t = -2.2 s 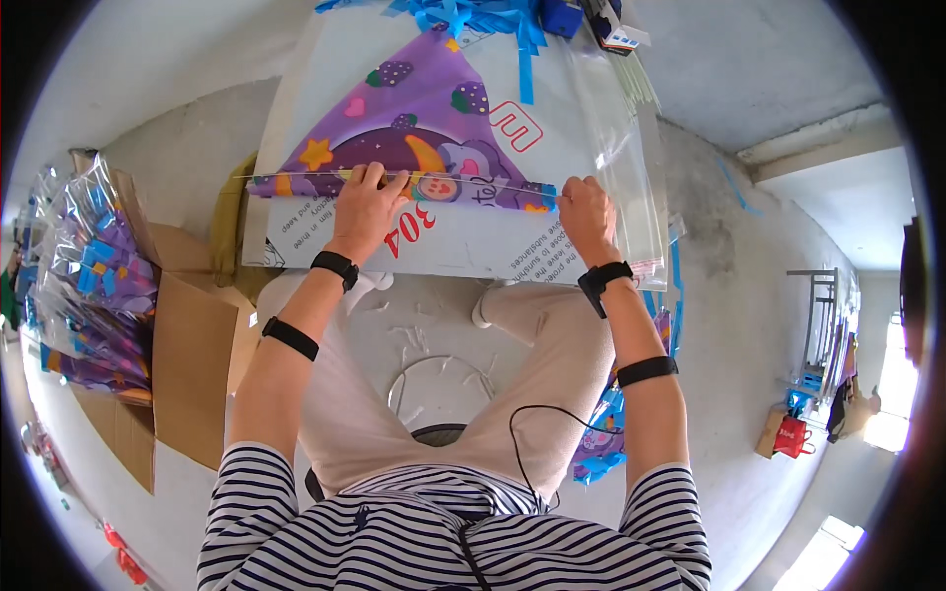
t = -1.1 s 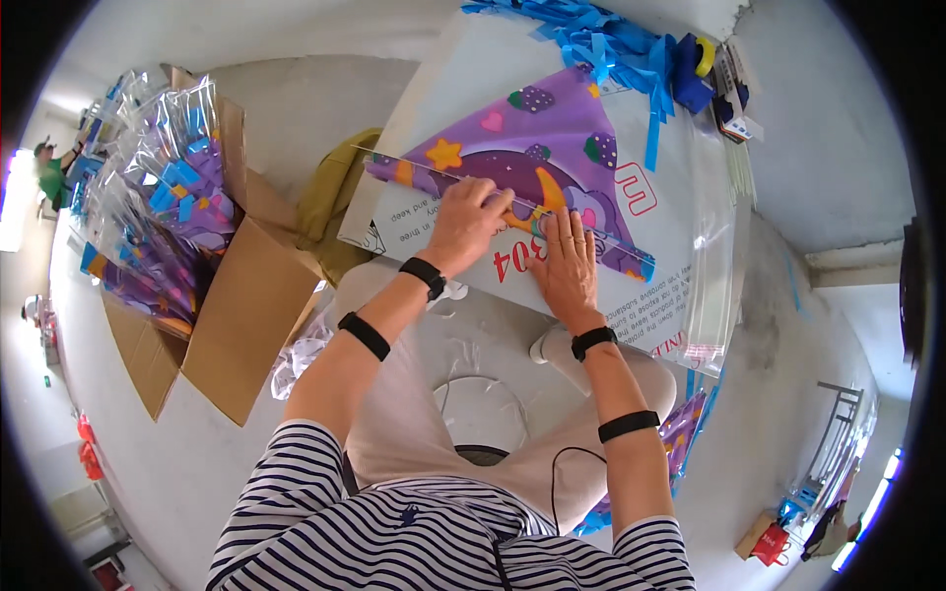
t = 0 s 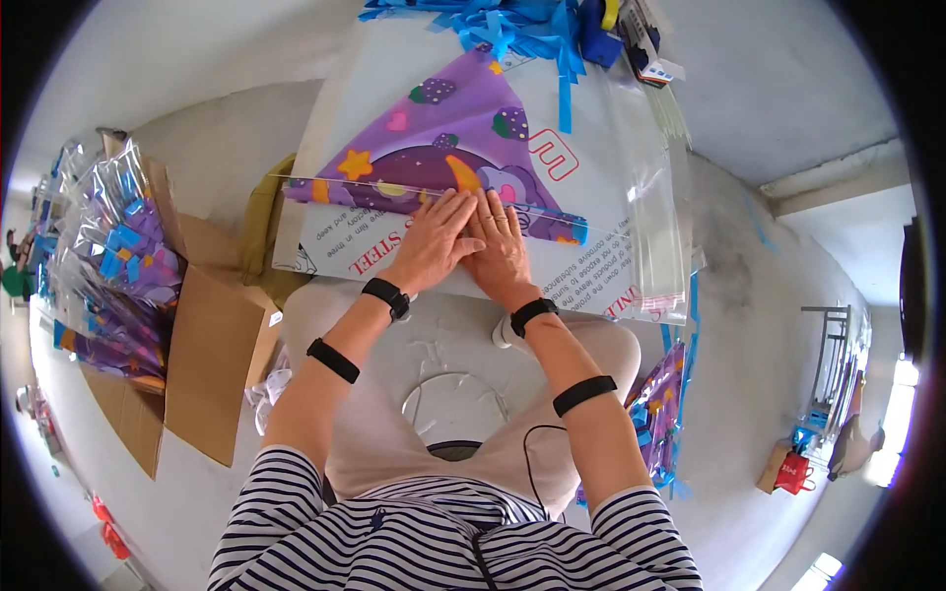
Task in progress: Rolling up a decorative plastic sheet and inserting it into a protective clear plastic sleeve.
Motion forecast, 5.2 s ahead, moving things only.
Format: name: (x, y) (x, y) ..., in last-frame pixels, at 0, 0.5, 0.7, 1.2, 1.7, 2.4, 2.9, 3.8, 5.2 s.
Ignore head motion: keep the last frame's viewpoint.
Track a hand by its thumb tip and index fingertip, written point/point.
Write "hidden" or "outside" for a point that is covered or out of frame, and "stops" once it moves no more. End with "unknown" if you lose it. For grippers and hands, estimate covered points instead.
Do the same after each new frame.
purple patterned plastic kite sheet with blue tails: (451, 163) (453, 163) (446, 164) (443, 175) (442, 171) (442, 176) stops
left hand: (480, 244)/(473, 199) (479, 247)/(476, 205) (483, 253)/(476, 204) (496, 269)/(484, 211) (498, 266)/(484, 213) (490, 260)/(482, 210) (489, 258)/(479, 211) (487, 257)/(479, 211) (479, 253)/(475, 207)
right hand: (458, 248)/(470, 199) (512, 253)/(538, 212) (534, 223)/(545, 200) (456, 79)/(439, 79) (464, 73)/(452, 77) (494, 132)/(492, 126) (502, 194)/(493, 183) (504, 199)/(485, 178) (488, 215)/(484, 192)

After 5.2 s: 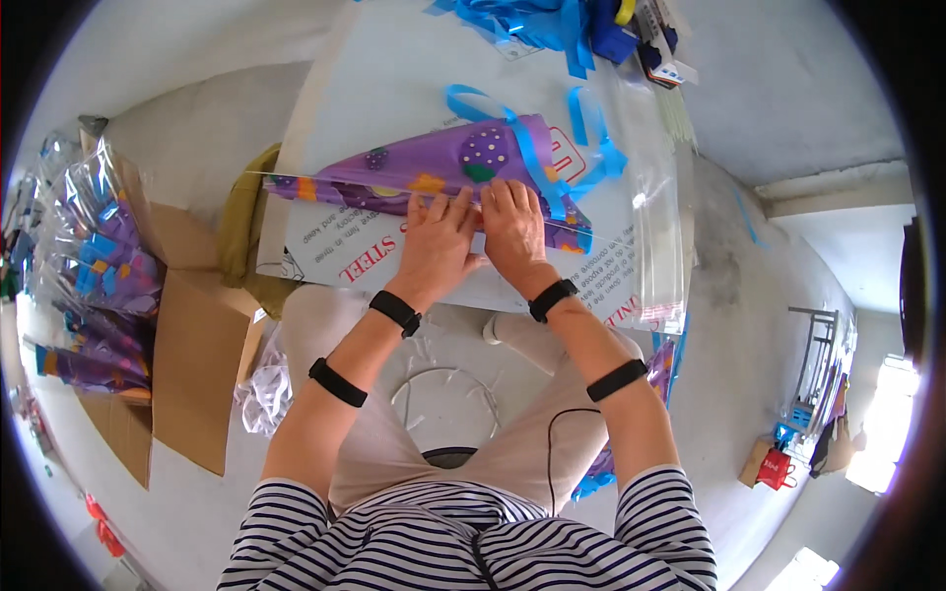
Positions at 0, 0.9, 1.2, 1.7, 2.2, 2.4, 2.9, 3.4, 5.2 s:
left hand: (480, 257)/(477, 208) (341, 165)/(317, 169) (334, 169)/(311, 174) (311, 172)/(309, 169) (486, 215)/(488, 189) (486, 215)/(488, 191) (492, 231)/(495, 204) stops

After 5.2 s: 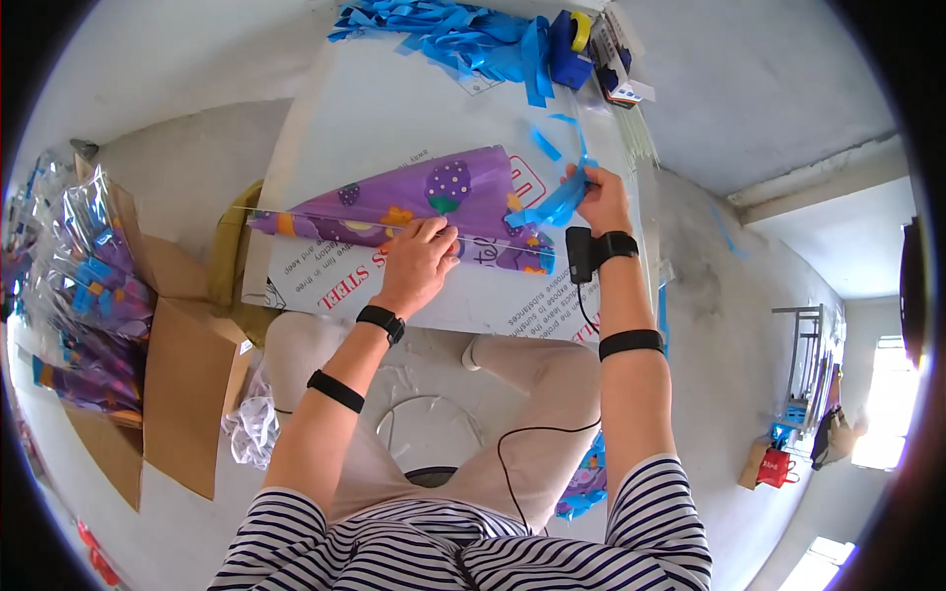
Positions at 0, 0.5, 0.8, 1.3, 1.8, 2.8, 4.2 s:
purple patterned plastic kite sheet with blue tails: (423, 204) (431, 207) (427, 207) (426, 203) (429, 206) (450, 200) (413, 200)
left hand: (458, 258)/(461, 232) (460, 254)/(464, 232) (466, 254)/(467, 231) (469, 263)/(463, 232) (482, 275)/(476, 226) (484, 262)/(477, 216) (477, 270)/(464, 229)
right hand: (594, 172)/(592, 167) (760, 150)/(752, 144) (632, 54)/(621, 54) (294, 197)/(297, 193) (300, 154)/(302, 155) (378, 154)/(370, 146) (472, 204)/(452, 187)

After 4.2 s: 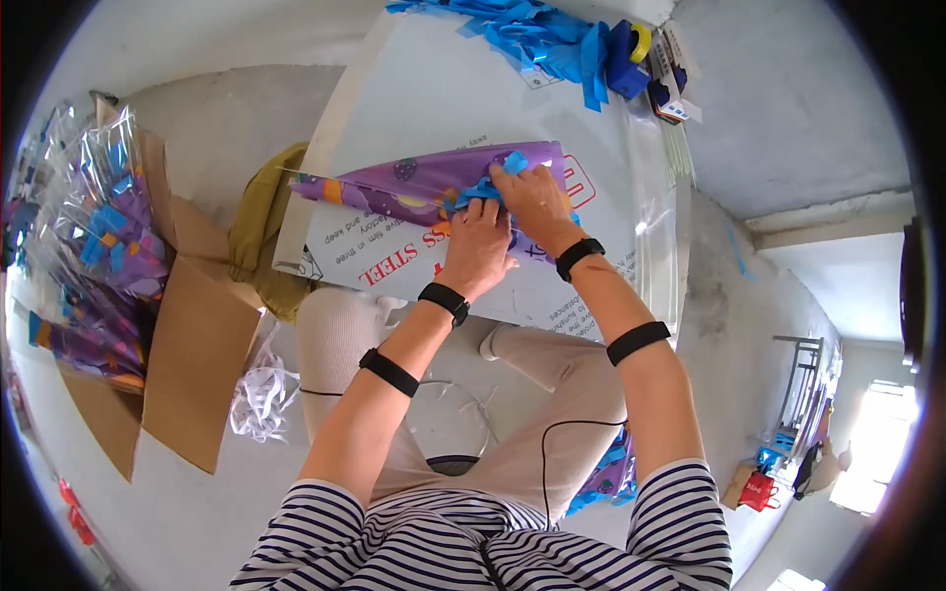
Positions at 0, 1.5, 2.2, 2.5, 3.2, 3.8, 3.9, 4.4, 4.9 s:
purple patterned plastic kite sheet with blue tails: (455, 185) (433, 202) (471, 188) (470, 184) (470, 194) (474, 195) (475, 195) (465, 194) hidden
left hand: (512, 261)/(504, 220) (527, 252)/(522, 195) (501, 249)/(497, 190) (490, 241)/(494, 185) (452, 184)/(450, 170) (459, 196)/(442, 186) (453, 192)/(433, 187) (361, 194)/(348, 185) (232, 152)/(234, 149)
right hand: (514, 195)/(496, 176) (313, 169)/(297, 147) (511, 241)/(517, 202) (499, 237)/(506, 202) (483, 231)/(498, 201) stops

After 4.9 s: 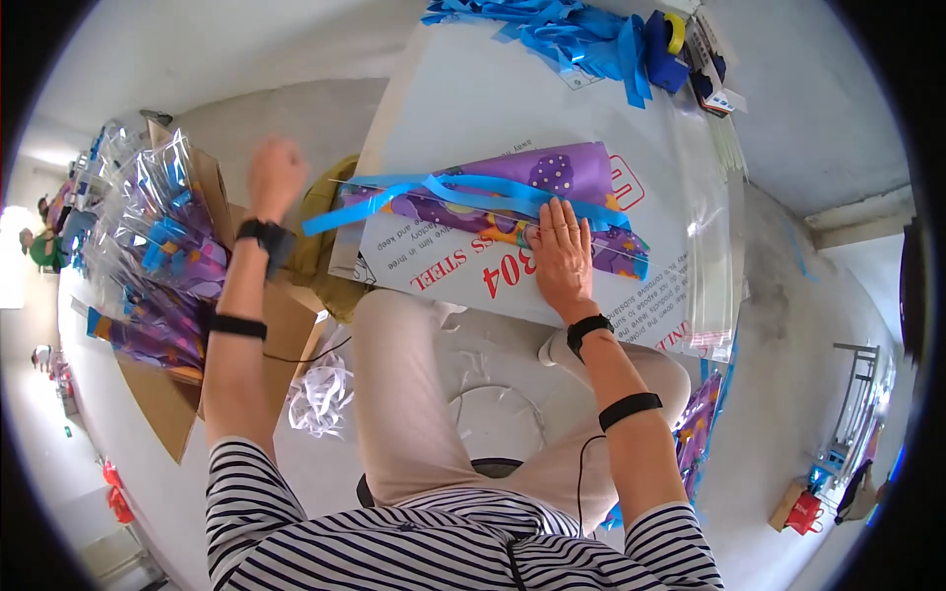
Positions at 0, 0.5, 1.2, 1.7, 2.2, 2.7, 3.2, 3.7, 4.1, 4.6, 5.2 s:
left hand: (293, 162)/(295, 160) (425, 188)/(425, 196) (391, 150)/(409, 154) (446, 161)/(442, 139) (486, 195)/(499, 185) (495, 238)/(499, 241) (514, 181)/(509, 183) (519, 210)/(525, 203) (502, 208)/(498, 201) (524, 203)/(523, 199) (553, 193)/(548, 183)

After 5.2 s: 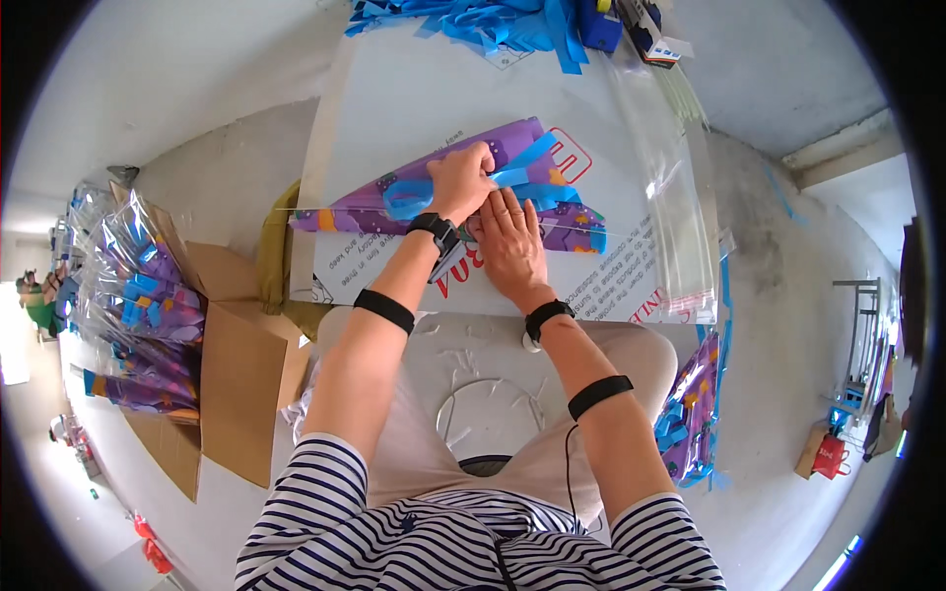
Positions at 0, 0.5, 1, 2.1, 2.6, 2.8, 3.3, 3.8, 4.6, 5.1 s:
left hand: (491, 180)/(484, 171) (455, 201)/(453, 189) (476, 193)/(465, 189) (479, 179)/(482, 180) (471, 207)/(478, 197) (471, 210)/(482, 198) (474, 213)/(478, 205) (430, 209)/(413, 173) (409, 210)/(400, 200) (394, 191)/(398, 190)

